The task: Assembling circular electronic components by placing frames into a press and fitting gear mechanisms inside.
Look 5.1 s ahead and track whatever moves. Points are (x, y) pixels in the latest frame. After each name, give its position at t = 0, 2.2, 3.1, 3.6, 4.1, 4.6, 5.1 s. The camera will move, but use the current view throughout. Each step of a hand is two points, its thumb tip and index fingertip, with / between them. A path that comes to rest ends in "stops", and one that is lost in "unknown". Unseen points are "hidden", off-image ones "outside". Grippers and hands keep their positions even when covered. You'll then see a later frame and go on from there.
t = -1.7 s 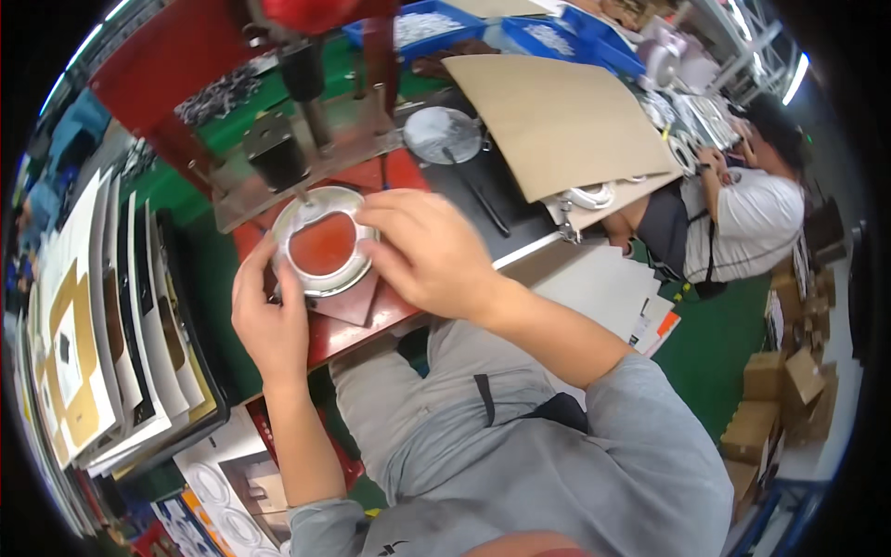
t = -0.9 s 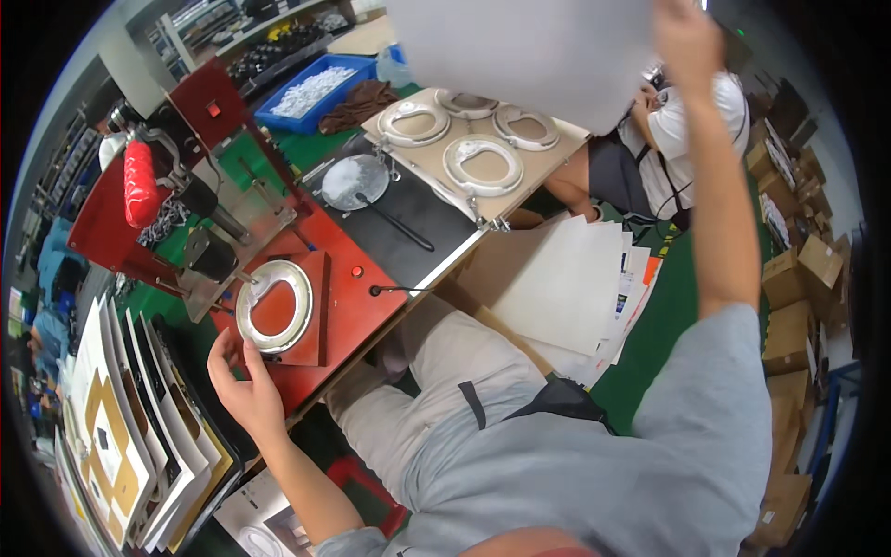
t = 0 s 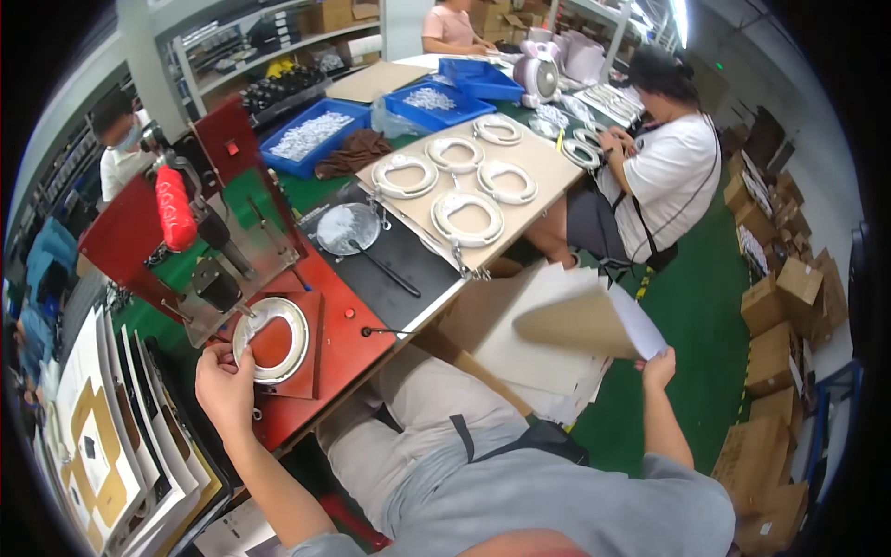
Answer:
brown and white cardboard sheet: (592, 323) (516, 331) stops
white circular gear assembly with clasp: (271, 340) (299, 365) (549, 159) (534, 154) stops
left hand: (243, 351)/(229, 352) (280, 402)/(294, 390) (482, 409)/(481, 406) (447, 422)/(443, 423) (358, 461)/(361, 461) (340, 407)/(328, 400) (342, 388)/(331, 379)
right hand: (660, 351)/(661, 346) (341, 127)/(332, 111) (569, 151)/(564, 166) (499, 237)/(505, 250) (375, 464)/(380, 463) (413, 425)/(419, 429) (475, 369)/(472, 382)

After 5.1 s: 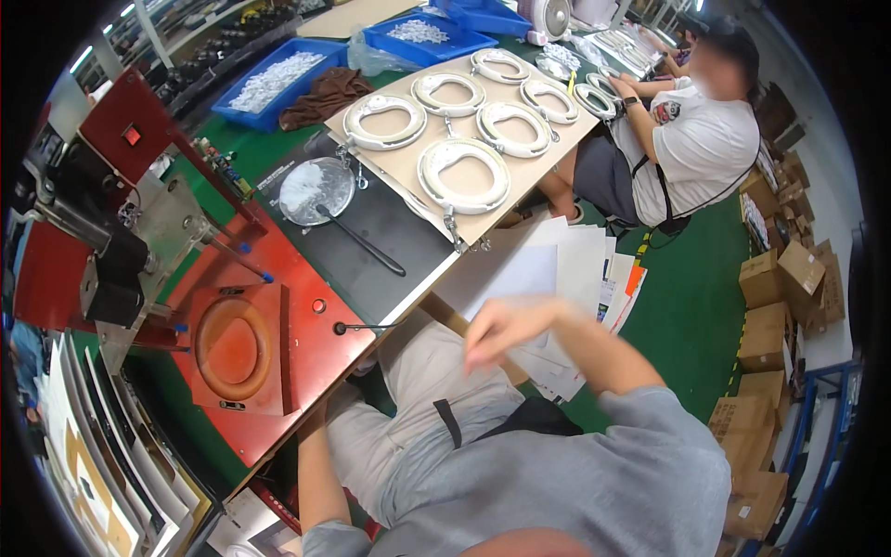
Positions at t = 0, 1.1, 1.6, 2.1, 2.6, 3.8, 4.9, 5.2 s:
white circular housing frame: (599, 97) (630, 110) (638, 134) (583, 176) (471, 231) (389, 297) (346, 322) (324, 360)
translucent toothed ring with strap and clasp: hidden hidden (631, 132) (571, 176) (469, 227) (412, 286) (363, 316) (342, 357)
small white plastic latch: hidden hidden hidden hidden hidden (400, 326) (324, 318) (308, 361)
left hand: (326, 365)/(314, 355) (340, 372)/(328, 365) (352, 384)/(342, 378) (543, 323)/(533, 275) (510, 293)/(482, 242) (368, 336)/(355, 285) (310, 344)/(286, 303) (278, 374)/(268, 332)
right hand: (472, 361)/(468, 372) (617, 119)/(637, 84) (647, 154)/(650, 127) (589, 205)/(590, 170) (486, 268)/(482, 215) (473, 282)/(454, 281) (404, 299)/(400, 303) (387, 345)/(376, 327)

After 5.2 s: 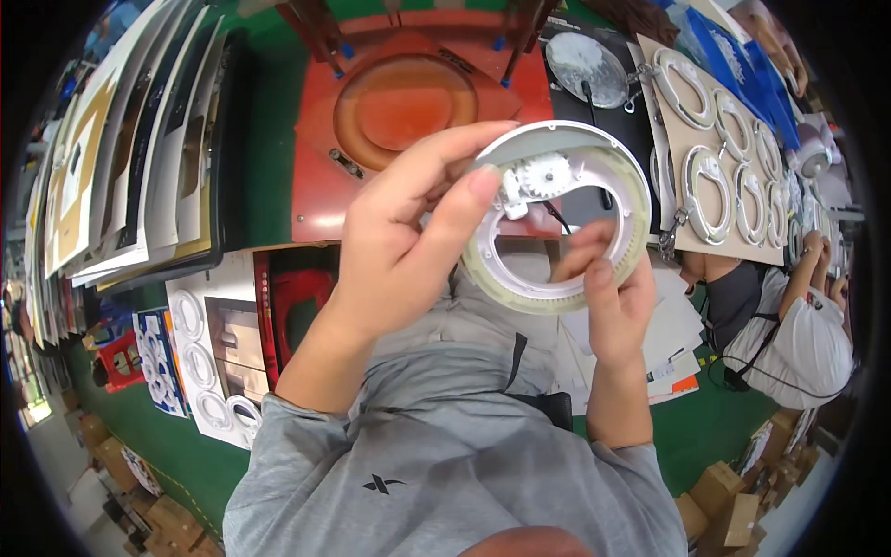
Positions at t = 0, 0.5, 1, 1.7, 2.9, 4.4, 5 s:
white circular housing frame: (554, 216) (531, 252) (513, 253) (505, 228) (388, 134) (390, 110) (390, 110)
translucent toothed ring with strap and clasp: (554, 227) (531, 262) (513, 268) (508, 241) (389, 130) (394, 92) (320, 197)
small white plastic latch: (511, 195) (512, 225) (498, 239) (496, 209) (362, 94) (376, 75) (376, 75)
left hand: (489, 179)/(512, 129) (499, 215)/(509, 170) (471, 253)/(473, 189) (386, 201)/(393, 194) (335, 115)/(337, 122) (327, 80)/(338, 88) (257, 220)/(271, 183)
right hand: (596, 259)/(582, 228) (599, 176)/(573, 210) (602, 187)/(564, 203) (632, 181)/(571, 182) (408, 217)/(398, 180) (393, 158)/(395, 133) (379, 128)/(368, 87)

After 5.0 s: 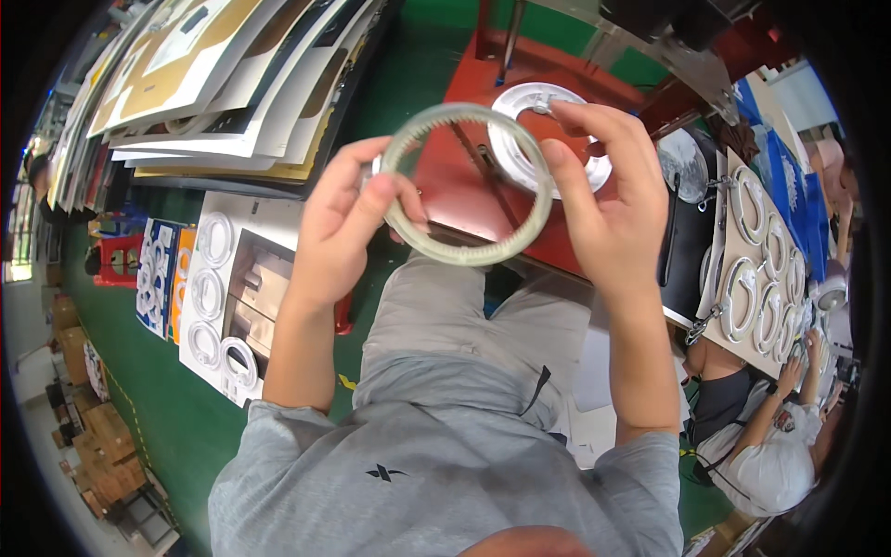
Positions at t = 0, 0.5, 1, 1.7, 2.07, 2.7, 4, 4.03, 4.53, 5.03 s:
translucent toothed ring with strap and clasp: (465, 184) (497, 240) (482, 233) (459, 237) (473, 232) (473, 233) (499, 241) (501, 238) (572, 179) (557, 117)
small white plastic latch: (540, 100) (540, 100) (540, 100) (538, 101) (538, 99) (535, 99) (627, 192) (628, 190) (630, 170) (630, 170)
left hand: (386, 176)/(405, 147) (422, 257)/(444, 209) (414, 263)/(423, 219) (397, 260)/(407, 223) (407, 254)/(416, 217) (409, 246)/(420, 218) (424, 232)/(427, 201) (425, 229)/(426, 200) (511, 158)/(485, 143) (497, 144)/(495, 143)
right hand: (547, 152)/(556, 115) (566, 196)/(551, 220) (554, 141)/(542, 133) (547, 111)/(545, 97) (547, 111)/(543, 97) (537, 106)/(543, 94) (628, 207)/(638, 187) (631, 207)/(640, 189) (503, 229)/(532, 191) (567, 170)/(578, 153)

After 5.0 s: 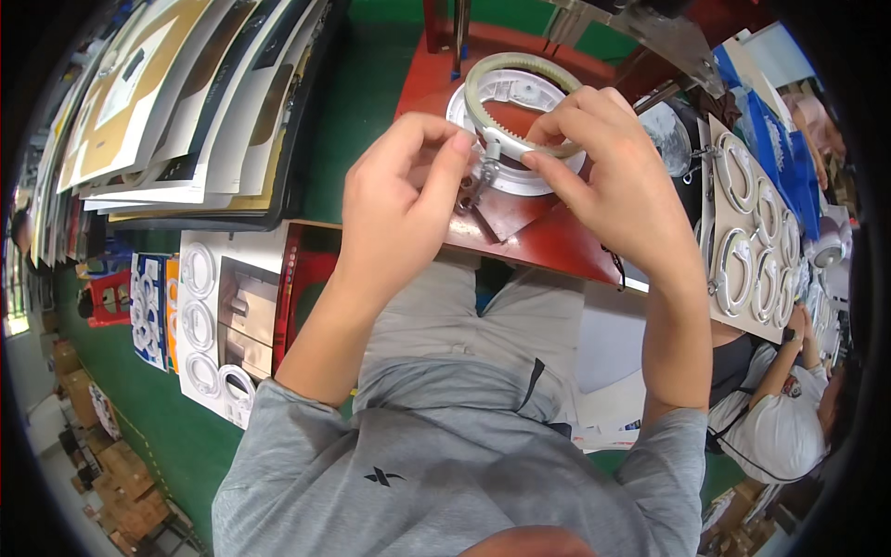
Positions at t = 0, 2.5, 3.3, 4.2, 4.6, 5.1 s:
translucent toothed ring with strap and clasp: (523, 106) (498, 91) (519, 104) (519, 104) (522, 105) (530, 112)
left hand: (461, 143)/(459, 142) (505, 127)/(494, 91) (419, 137)/(422, 105) (458, 136)/(454, 103) (498, 183)/(502, 168) (454, 222)/(465, 206)
right hand: (540, 163)/(550, 142) (709, 22)/(710, 12) (612, 258)/(618, 218) (603, 180)/(598, 145) (565, 164)/(557, 140) (582, 183)/(567, 155)

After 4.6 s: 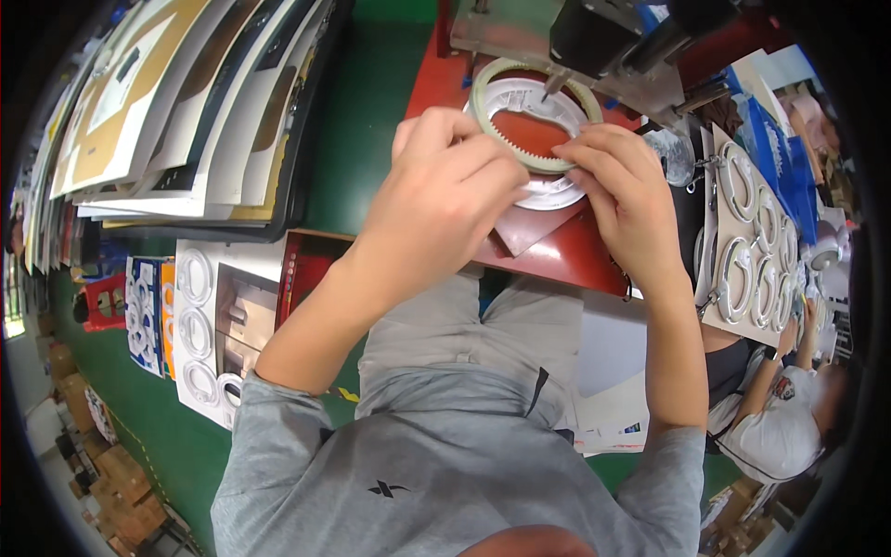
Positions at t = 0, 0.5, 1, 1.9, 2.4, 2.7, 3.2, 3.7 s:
translucent toothed ring with strap and clasp: (536, 116) (547, 124) (534, 113) (538, 117) (538, 136) stops
left hand: (510, 194)/(516, 179) (468, 235)/(481, 219) (481, 178)/(488, 165) (470, 197)/(489, 169) (460, 205)/(483, 174) (459, 185)/(471, 159) (482, 129)/(477, 112) (485, 116)/(502, 104)
right hand: (576, 175)/(569, 151) (593, 195)/(580, 168) (549, 172)/(544, 148) (561, 172)/(552, 153) (541, 196)/(527, 172) (535, 192)/(524, 171) (537, 196)/(520, 172) (547, 190)/(535, 156)

